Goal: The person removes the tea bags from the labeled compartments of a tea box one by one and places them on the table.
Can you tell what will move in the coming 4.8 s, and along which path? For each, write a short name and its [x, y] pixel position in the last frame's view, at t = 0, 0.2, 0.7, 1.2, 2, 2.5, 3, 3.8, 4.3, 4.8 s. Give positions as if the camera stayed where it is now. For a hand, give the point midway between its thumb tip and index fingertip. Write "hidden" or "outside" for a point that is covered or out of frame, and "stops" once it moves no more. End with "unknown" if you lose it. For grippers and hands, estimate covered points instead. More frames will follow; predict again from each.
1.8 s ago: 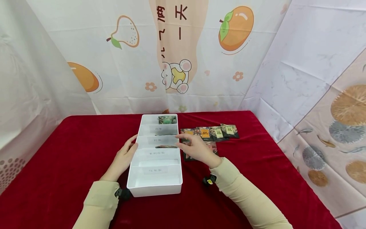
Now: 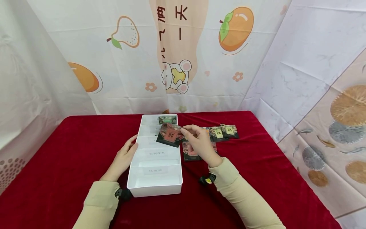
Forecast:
red and black tea bag: [170, 135] [175, 135] [186, 134] [197, 135] [213, 138] [219, 140] [222, 145] [223, 147] stops
right hand: [180, 131] [184, 128] [195, 124] [206, 125] [219, 126] [224, 130] [226, 134] [228, 139] stops

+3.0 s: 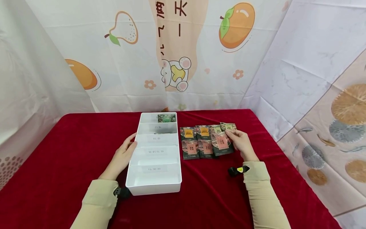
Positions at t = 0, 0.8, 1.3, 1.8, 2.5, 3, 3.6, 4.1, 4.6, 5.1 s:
right hand: [225, 133] [228, 137] [229, 138] [229, 139] [225, 132] [222, 131] [212, 129] [197, 124] [181, 121] [168, 130]

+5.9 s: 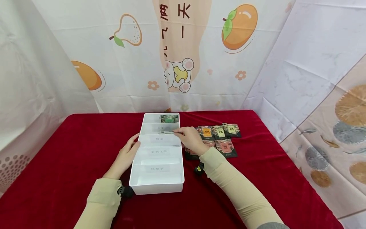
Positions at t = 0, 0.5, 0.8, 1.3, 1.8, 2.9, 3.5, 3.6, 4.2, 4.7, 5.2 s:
white and black tea bag: [166, 132] [166, 131] [169, 130] [176, 129] [192, 130] [217, 132] [233, 132] [235, 132] [243, 139] [245, 143] [240, 144]
right hand: [171, 134] [172, 131] [175, 129] [184, 126] [199, 125] [224, 121] [240, 121] [242, 121] [250, 129] [252, 133] [251, 135]

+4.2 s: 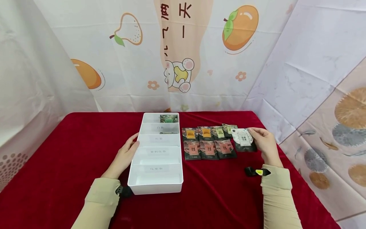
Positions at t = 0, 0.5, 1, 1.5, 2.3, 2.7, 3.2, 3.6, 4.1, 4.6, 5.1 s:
white and black tea bag: [244, 140] [246, 143] [240, 145] [241, 145] [238, 145] stops
right hand: [250, 130] [252, 134] [250, 136] [250, 136] [247, 138] [246, 138] [247, 131] [243, 126] [237, 124] [217, 123] [196, 120]

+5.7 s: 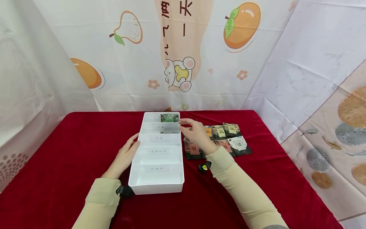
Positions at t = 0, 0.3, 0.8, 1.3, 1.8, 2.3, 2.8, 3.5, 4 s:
white and black tea bag: [169, 132] [169, 132] [168, 133] [168, 132] [170, 127] [179, 123] [189, 131] [198, 141] [201, 149]
right hand: [176, 124] [174, 125] [171, 134] [172, 134] [177, 124] [187, 118] [199, 125] [207, 133] [208, 139]

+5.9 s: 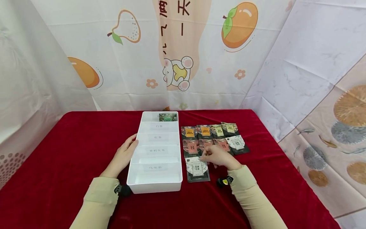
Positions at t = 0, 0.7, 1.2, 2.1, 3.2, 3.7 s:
right hand: [200, 161] [199, 161] [199, 159] [188, 131] [172, 115] [171, 116]

